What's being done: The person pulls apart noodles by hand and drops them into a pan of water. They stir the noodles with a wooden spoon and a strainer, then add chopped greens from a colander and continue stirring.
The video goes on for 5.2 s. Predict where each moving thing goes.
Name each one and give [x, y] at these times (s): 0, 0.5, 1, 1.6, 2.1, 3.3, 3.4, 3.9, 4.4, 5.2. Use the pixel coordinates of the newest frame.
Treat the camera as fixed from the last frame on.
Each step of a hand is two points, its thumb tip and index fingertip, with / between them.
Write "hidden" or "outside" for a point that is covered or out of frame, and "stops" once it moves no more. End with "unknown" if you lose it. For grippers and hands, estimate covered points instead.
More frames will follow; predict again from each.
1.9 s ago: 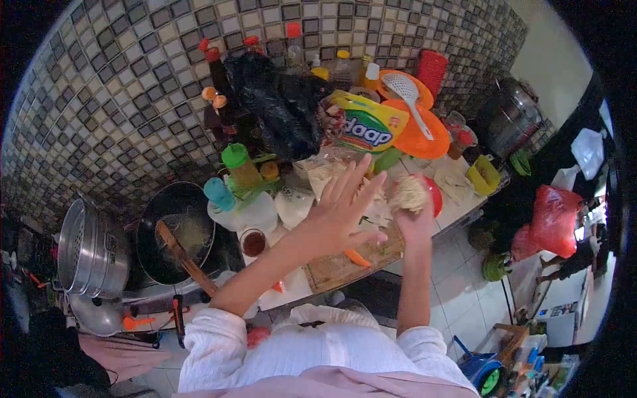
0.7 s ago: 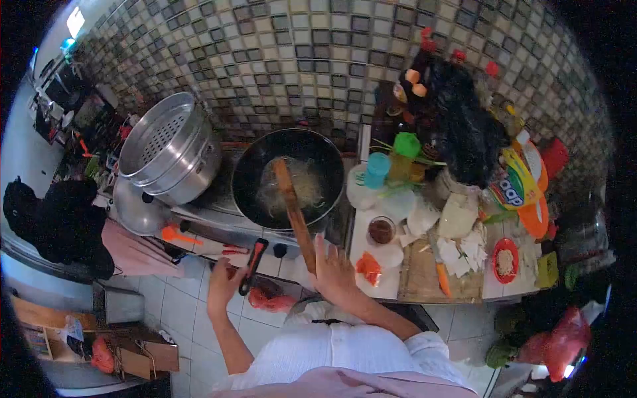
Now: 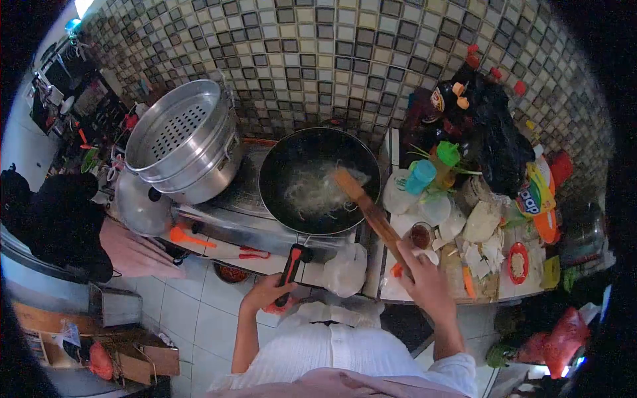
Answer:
wire strainer with wooden handle: [366, 207] [325, 208] [339, 189] [344, 191] [356, 181] [331, 175] [341, 169] [323, 181] [320, 181] [330, 214]
loose boiled noodles: [317, 192] [318, 184] [321, 182] [335, 196] [321, 181] [319, 187] [317, 186] [313, 190] [307, 190] [308, 193]
right hand: [403, 274]/[403, 238] [366, 273]/[363, 243] [362, 242]/[368, 216] [359, 242]/[366, 223] [376, 225]/[377, 211] [370, 243]/[372, 216] [366, 231]/[372, 203] [338, 239]/[344, 210] [351, 234]/[353, 208] [383, 275]/[382, 246]

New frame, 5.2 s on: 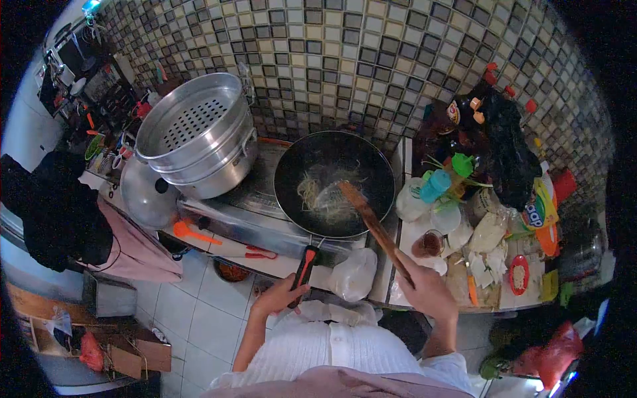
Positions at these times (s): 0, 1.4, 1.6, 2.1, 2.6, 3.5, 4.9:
wire strainer with wooden handle: [365, 214] [360, 200] [361, 198] [350, 184] [362, 179] [346, 204] [361, 220]
loose boiled noodles: [322, 195] [319, 187] [322, 196] [312, 197] [324, 199] [322, 207] [331, 208]
left hand: [310, 286]/[302, 287] [299, 292]/[298, 299] [299, 291]/[300, 301] [297, 293]/[296, 307] [302, 298]/[300, 305] [305, 293]/[305, 297] [298, 299]/[302, 306]
right hand: [401, 278]/[401, 250] [383, 261]/[388, 234] [394, 269]/[401, 241] [366, 243]/[375, 219] [378, 256]/[390, 230] [366, 279]/[375, 250] [383, 288]/[396, 266]

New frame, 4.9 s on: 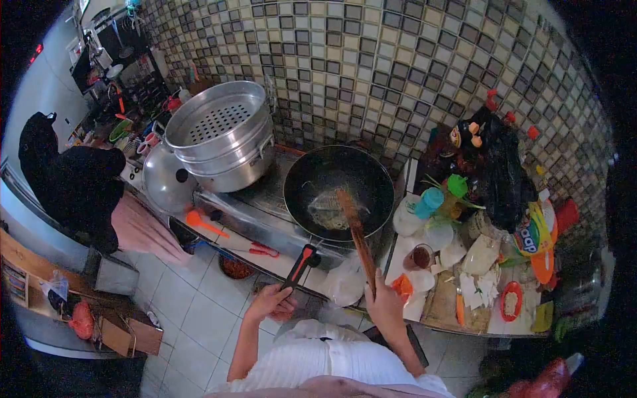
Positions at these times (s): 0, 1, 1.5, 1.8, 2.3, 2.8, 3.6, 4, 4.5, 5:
wire strainer with wooden handle: [354, 225] [357, 220] [368, 220] [383, 207] [375, 230] [363, 216] [384, 203] [352, 214] [369, 199] [363, 208]
loose boiled noodles: [329, 211] [327, 202] [343, 205] [349, 214] [344, 215] [331, 196] [331, 213] [328, 209] [338, 213] [339, 217]
right hand: [367, 289]/[382, 271] [371, 249]/[366, 258] [386, 279]/[388, 272] [393, 273]/[400, 263] [380, 271]/[380, 273] [374, 264]/[372, 262] [381, 246]/[388, 239] [366, 253]/[371, 251] [385, 263]/[392, 248] [379, 265]/[385, 248]

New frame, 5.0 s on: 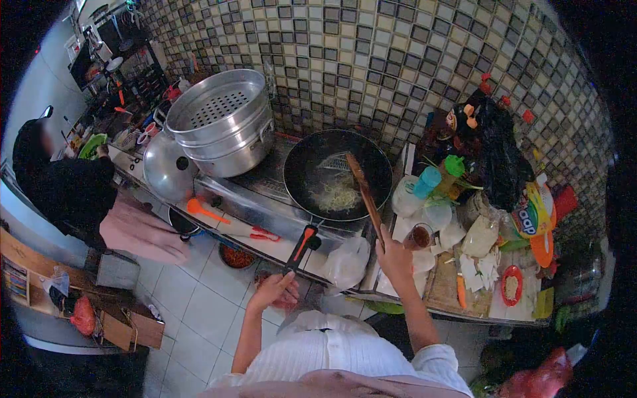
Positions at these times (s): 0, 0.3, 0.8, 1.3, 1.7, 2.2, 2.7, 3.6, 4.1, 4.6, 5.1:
wire strainer with wooden handle: [362, 186] [360, 185] [350, 186] [364, 183] [354, 183] [349, 186] [349, 188] [336, 188] [333, 187] [336, 188] [339, 190]
green colander of chopped greens: [93, 148] [93, 148] [93, 148] [93, 148] [93, 148] [93, 148] [93, 148] [93, 148] [93, 148] [93, 148] [72, 165]
loose boiled noodles: [338, 195] [338, 194] [333, 192] stops
left hand: [291, 274]/[295, 287] [291, 275]/[294, 287] [300, 291]/[299, 299] [296, 296]/[295, 307] [291, 292]/[290, 304] [305, 310]/[296, 321] [301, 320]/[301, 328] [279, 316]/[282, 322] [212, 302]/[216, 305] [125, 186]/[135, 192] [127, 173]/[133, 173]
right hand: [379, 243]/[384, 226] [376, 243]/[380, 225] [367, 242]/[372, 221] [381, 231]/[386, 216] [369, 237]/[375, 221] [363, 240]/[381, 225] [366, 243]/[376, 223] [350, 252]/[359, 229] [358, 252]/[361, 227] [365, 254]/[373, 237] [363, 253]/[371, 241]

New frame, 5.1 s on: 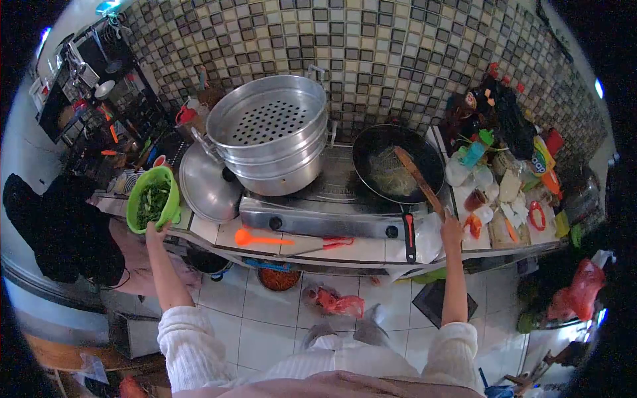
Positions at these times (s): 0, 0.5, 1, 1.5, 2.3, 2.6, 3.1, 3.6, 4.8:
wire strainer with wooden handle: [417, 176] [412, 174] [409, 178] [425, 161] [426, 173] [426, 178] stops
green colander of chopped greens: [152, 201] [176, 253] [328, 279] [350, 263] [368, 259] [368, 256] [366, 258] [372, 263] [369, 271]
handful of chopped greens: hidden hidden hidden hidden hidden hidden hidden [335, 264] [394, 159]
left hand: [152, 220]/[157, 218] [180, 293]/[178, 290] [322, 315]/[316, 311] [341, 302]/[335, 303] [355, 298]/[349, 298] [353, 296]/[348, 297] [353, 301]/[347, 298] [358, 306]/[355, 306] [360, 312]/[351, 308]
right hand: [446, 223]/[448, 211] [435, 220]/[440, 208] [431, 227]/[441, 214] [450, 208]/[452, 204] [443, 205]/[448, 203] [443, 201]/[449, 197] [441, 228]/[437, 216] [366, 268]/[360, 265] [409, 151]/[408, 143]

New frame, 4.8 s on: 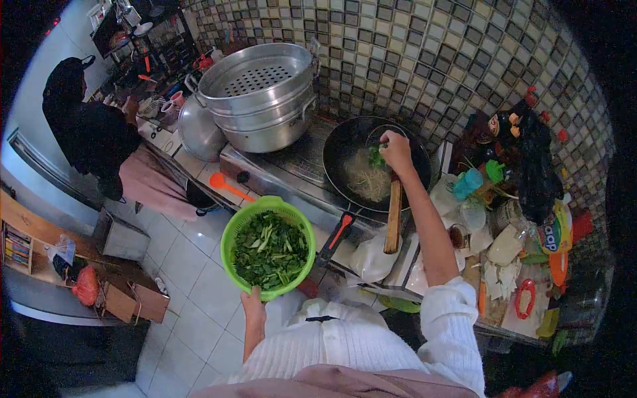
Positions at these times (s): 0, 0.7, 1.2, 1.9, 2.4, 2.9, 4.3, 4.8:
green colander of chopped greens: [268, 249] [267, 248] [259, 239] [230, 250] [228, 239] [227, 234] [183, 72] [247, 48]
handful of chopped greens: [376, 156] [366, 178] stops
left hand: [258, 286]/[254, 279] [255, 285]/[251, 282] [249, 280]/[246, 277] [223, 284]/[221, 281] [215, 271]/[216, 269] [210, 267]/[211, 264] [137, 116]/[146, 115] [217, 50]/[221, 56]
right hand: [383, 149]/[384, 139] [389, 162]/[393, 156] [351, 274]/[349, 267] [265, 299]/[267, 294] [254, 291]/[257, 286] [269, 291]/[273, 289] [282, 279]/[281, 281] [313, 276]/[312, 278]

